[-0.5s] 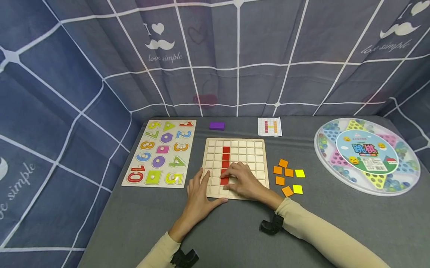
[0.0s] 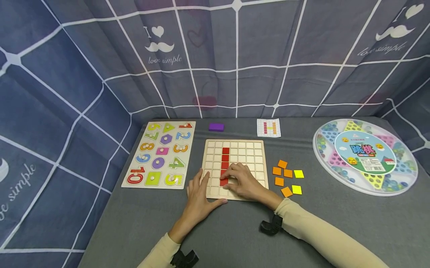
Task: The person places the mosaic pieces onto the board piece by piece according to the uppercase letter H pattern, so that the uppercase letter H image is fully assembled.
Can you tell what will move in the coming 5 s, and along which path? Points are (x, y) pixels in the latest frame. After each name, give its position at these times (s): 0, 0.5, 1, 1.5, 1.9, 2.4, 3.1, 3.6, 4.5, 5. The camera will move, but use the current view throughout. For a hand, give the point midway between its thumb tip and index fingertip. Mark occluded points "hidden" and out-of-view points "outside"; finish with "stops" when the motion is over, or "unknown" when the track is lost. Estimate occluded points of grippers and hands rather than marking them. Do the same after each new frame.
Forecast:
yellow square tile: (298, 174) (298, 174) (298, 174) (298, 174) (299, 174) (299, 173) (299, 173) (299, 172) (278, 167) (244, 163)
right hand: (220, 186) (227, 185) (271, 173) (294, 174) (296, 174) (296, 174) (296, 173) (296, 174) (274, 168) (240, 164)

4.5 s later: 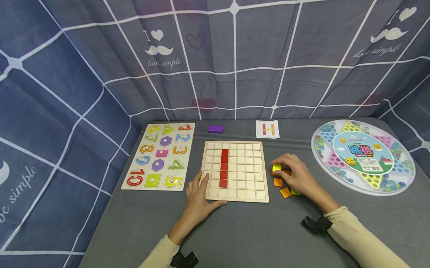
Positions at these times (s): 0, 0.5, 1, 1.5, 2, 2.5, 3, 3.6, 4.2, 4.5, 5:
yellow square tile: (277, 167) (243, 164) (232, 166) stops
right hand: (273, 169) (239, 165) (227, 168) (227, 169) (227, 169) (227, 169) (239, 171) (283, 184) (290, 192) stops

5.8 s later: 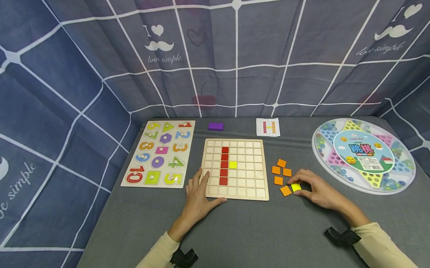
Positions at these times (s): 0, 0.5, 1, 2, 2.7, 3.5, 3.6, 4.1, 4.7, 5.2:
yellow square tile: (296, 187) (285, 183) (248, 166) (241, 165) stops
right hand: (291, 190) (281, 185) (243, 169) (237, 168) (249, 168) (275, 171) stops

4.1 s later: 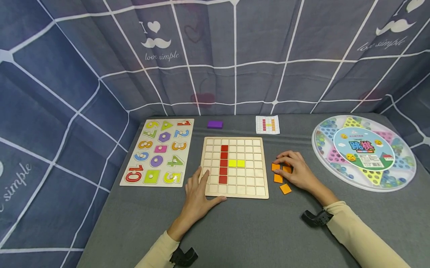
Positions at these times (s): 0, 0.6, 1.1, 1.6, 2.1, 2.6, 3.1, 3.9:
orange square tile: (275, 167) (275, 167) (275, 167) (264, 158) (247, 150) stops
right hand: (275, 169) (275, 169) (275, 168) (262, 160) (245, 151) stops

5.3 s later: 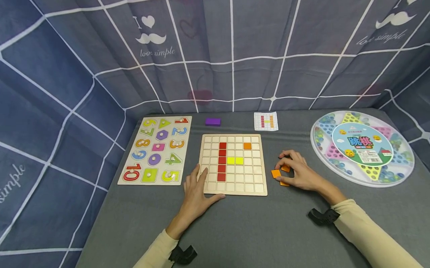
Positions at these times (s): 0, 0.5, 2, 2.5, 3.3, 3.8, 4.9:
orange square tile: (276, 173) (276, 172) (260, 160) (247, 153) stops
right hand: (276, 176) (276, 175) (260, 163) (246, 154) (248, 155) (248, 155) (279, 178)

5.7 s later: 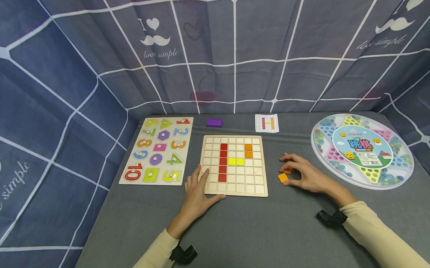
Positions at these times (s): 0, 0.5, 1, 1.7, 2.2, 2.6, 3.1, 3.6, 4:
orange square tile: (283, 177) (283, 177) (283, 176) (276, 173) (252, 164) stops
right hand: (282, 180) (282, 180) (282, 180) (275, 176) (251, 167) (247, 164) (247, 165) (248, 165) (265, 168)

